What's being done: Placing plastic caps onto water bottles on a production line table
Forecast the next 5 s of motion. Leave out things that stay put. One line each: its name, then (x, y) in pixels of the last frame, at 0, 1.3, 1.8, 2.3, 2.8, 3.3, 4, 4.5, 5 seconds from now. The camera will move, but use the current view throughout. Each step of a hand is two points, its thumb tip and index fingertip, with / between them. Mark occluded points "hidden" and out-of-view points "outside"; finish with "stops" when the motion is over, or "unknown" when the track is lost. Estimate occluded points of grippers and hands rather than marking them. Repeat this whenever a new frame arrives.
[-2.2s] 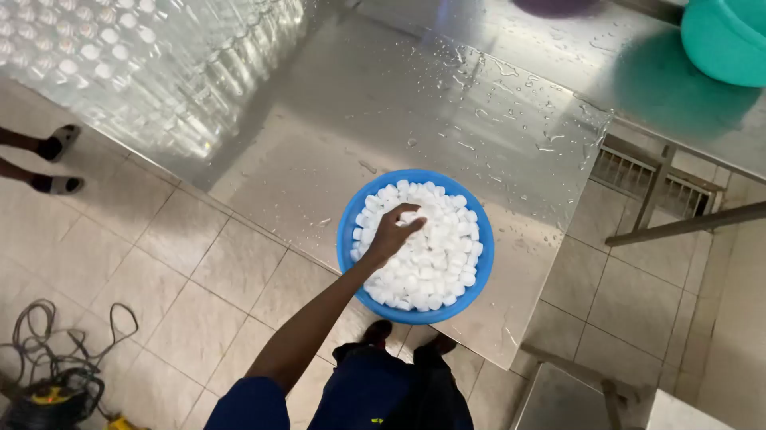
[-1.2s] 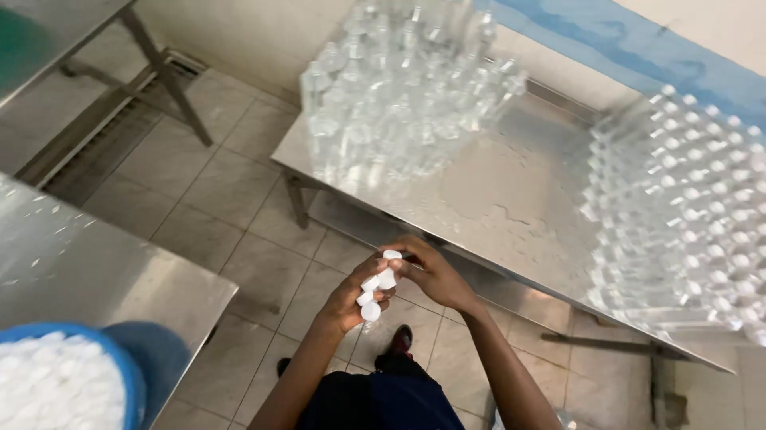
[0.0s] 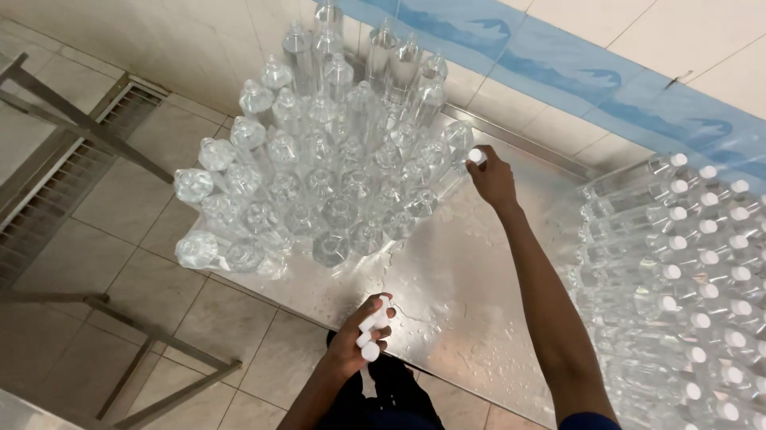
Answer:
handful of white caps: (373, 330) (401, 300) (374, 311) (388, 291) (384, 298) (382, 305) (380, 305) (385, 294) (383, 317)
white bottle cap: hidden (434, 216) (433, 194) (441, 188) (425, 194) stops
white bottle cap: hidden hidden hidden hidden (381, 281) (420, 220) (406, 214) stops
left hand: (380, 304)/(388, 299) (404, 269)/(417, 266) (371, 284)/(382, 279) (384, 262)/(394, 262) (374, 253)/(392, 258) (377, 269)/(386, 277) (374, 269)/(385, 282) (379, 274)/(386, 285) (376, 290)/(381, 294)
right hand: (469, 162)/(474, 151) (435, 216)/(433, 211) (435, 188)/(430, 189) (426, 182)/(422, 178) (371, 294)/(377, 270) (408, 223)/(420, 210) (408, 208)/(400, 208) (329, 370)/(333, 359) unknown

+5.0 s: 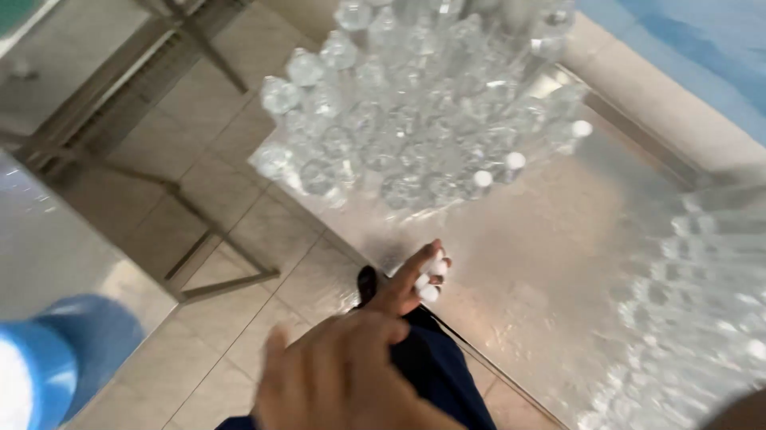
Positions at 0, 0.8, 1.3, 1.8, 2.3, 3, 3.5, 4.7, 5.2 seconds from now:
handful of white caps: (432, 276) (421, 281) (420, 275) (399, 260) (398, 260) (401, 250) (396, 254) hidden hidden
white bottle cap: hidden hidden (434, 244) (438, 190) (447, 187) stops
white bottle cap: hidden hidden hidden hidden hidden (400, 263) (411, 217) hidden hidden
left hand: (432, 249)/(435, 253) (434, 247)/(433, 259) (435, 235)/(443, 241) (411, 232)/(417, 226) (408, 233)/(413, 225) (402, 220)/(410, 220) (397, 228)/(400, 225) unknown

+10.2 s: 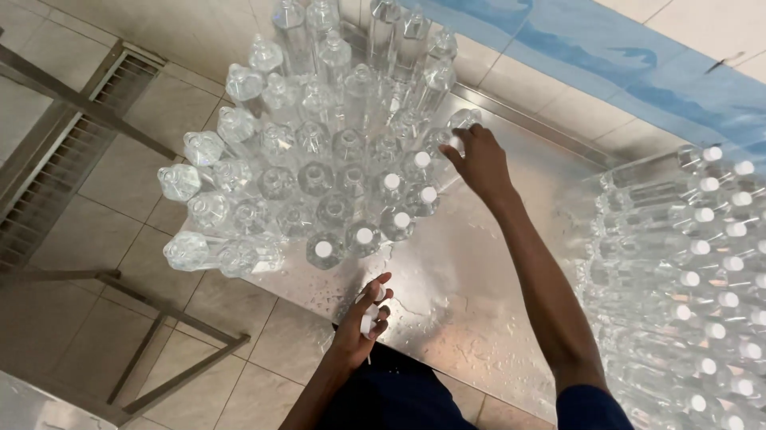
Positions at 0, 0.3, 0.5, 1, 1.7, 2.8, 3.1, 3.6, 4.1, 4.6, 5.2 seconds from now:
handful of white caps: (371, 312) (360, 318) (360, 316) (371, 307) (394, 294) (369, 306) (361, 293) (324, 305) (308, 299) (324, 258) (286, 312)
white bottle cap: (455, 143) (445, 131) (441, 133) (446, 134) stops
white bottle cap: hidden hidden hidden hidden (428, 214) (486, 107) (479, 111) stops
white bottle cap: hidden hidden hidden hidden hidden hidden hidden hidden hidden (337, 244) (363, 167)
left hand: (374, 284)/(388, 276) (361, 290)/(377, 281) (361, 286)/(378, 280) (372, 281)/(390, 275) (395, 255)/(414, 257) (375, 284)/(381, 283) (352, 269)/(372, 272) (307, 271)/(327, 280) (301, 272)/(322, 268) (347, 248)/(336, 234) (287, 281)/(297, 280)
right hand: (439, 150)/(451, 135) (433, 135)/(449, 126) (431, 131)/(440, 124) (448, 129)/(438, 135) (424, 224)/(420, 202) (479, 107)/(479, 110) (409, 216)/(401, 192) (340, 215)/(338, 194) (336, 203)/(337, 203) (332, 238)/(333, 231) (358, 165)/(357, 166)

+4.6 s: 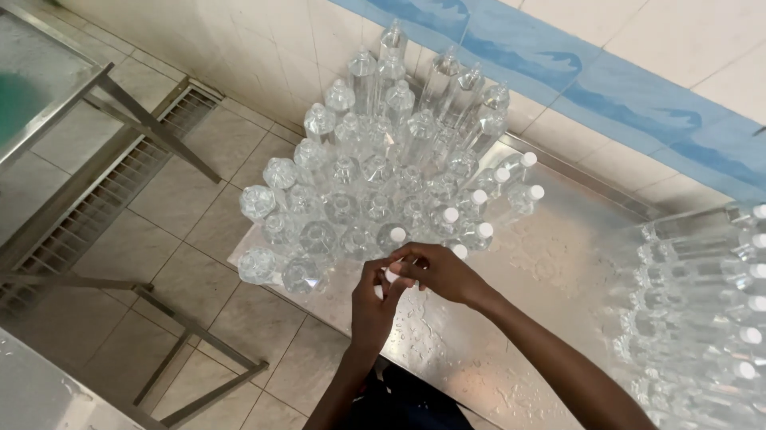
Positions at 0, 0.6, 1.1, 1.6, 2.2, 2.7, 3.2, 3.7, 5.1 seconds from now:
handful of white caps: (382, 287) (341, 338) (374, 321) (396, 320) hidden hidden hidden hidden hidden
white bottle cap: (384, 274) (384, 274) (384, 274) (384, 274) (384, 274) (384, 274) (384, 274) (384, 274) (336, 294)
white bottle cap: (393, 274) (412, 203) stops
white bottle cap: hidden hidden hidden (402, 262) (448, 176) stops
white bottle cap: hidden hidden hidden hidden (368, 326) (411, 284) (432, 256) (467, 155) (474, 155)
clear water bottle: (380, 276) (380, 276) (380, 276) (380, 276) (380, 276) (380, 276) (380, 276) (380, 276) (371, 329)
left hand: (406, 278)/(393, 264) (344, 307)/(352, 307) (365, 288)/(385, 286) (377, 268)/(428, 294) (365, 321)/(352, 293) (408, 277)/(398, 243) (425, 277)/(413, 233) (360, 322)/(351, 309) (389, 349)/(371, 326)
right hand: (393, 267)/(390, 262) (410, 201)/(407, 202) (410, 203)/(410, 198) (405, 270)/(402, 254) (438, 174)/(442, 178) (438, 175)/(441, 173) (433, 268)/(426, 249) (457, 160)/(460, 152) (623, 423)/(626, 410)

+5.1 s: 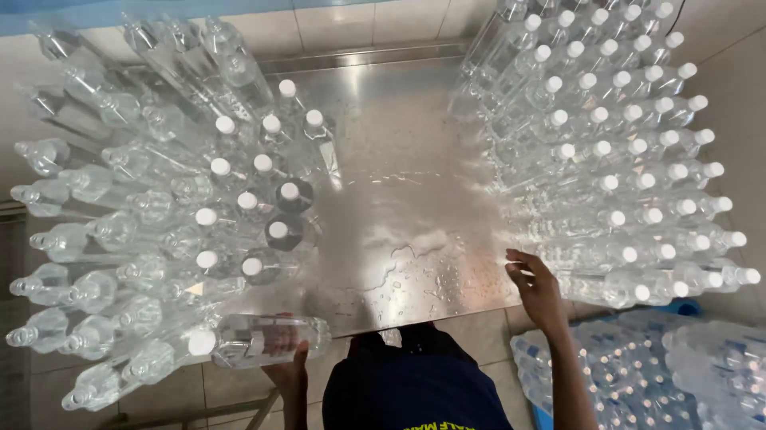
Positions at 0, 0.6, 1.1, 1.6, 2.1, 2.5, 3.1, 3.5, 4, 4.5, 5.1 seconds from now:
white bottle cap: (251, 266) (251, 266) (251, 266) (251, 266) (251, 266) (251, 266) (251, 266) (251, 266) (251, 266) (251, 266) (269, 287)
white bottle cap: (201, 343) (373, 178) (368, 181) (376, 202) (409, 269) (465, 324) (556, 230) (576, 192) (579, 198) hidden hidden
clear water bottle: (268, 339) (395, 236) (387, 236) (377, 258) (364, 320) (388, 352) (500, 234) (539, 198) (543, 207) hidden hidden
clear water bottle: (261, 266) (261, 266) (261, 266) (261, 266) (261, 266) (261, 266) (261, 266) (261, 266) (261, 266) (261, 266) (263, 299)
left hand: (314, 332)/(287, 324) (400, 241)/(391, 238) (398, 243)/(388, 243) (389, 284)/(378, 262) (367, 338)/(373, 307) (354, 358)/(388, 369) (477, 266)/(481, 224) (528, 241)/(505, 221) (501, 236)/(483, 220) (266, 329)/(269, 325) (304, 310)/(246, 280)
right hand: (507, 264)/(508, 249) (481, 238)/(474, 229) (458, 241)/(451, 233) (408, 225)/(387, 204) (405, 262)/(434, 268) (448, 327)/(452, 308) (533, 236)/(538, 232) (550, 204)/(564, 200) (561, 201)/(577, 192) (389, 202)/(396, 181) (271, 290)/(280, 270)

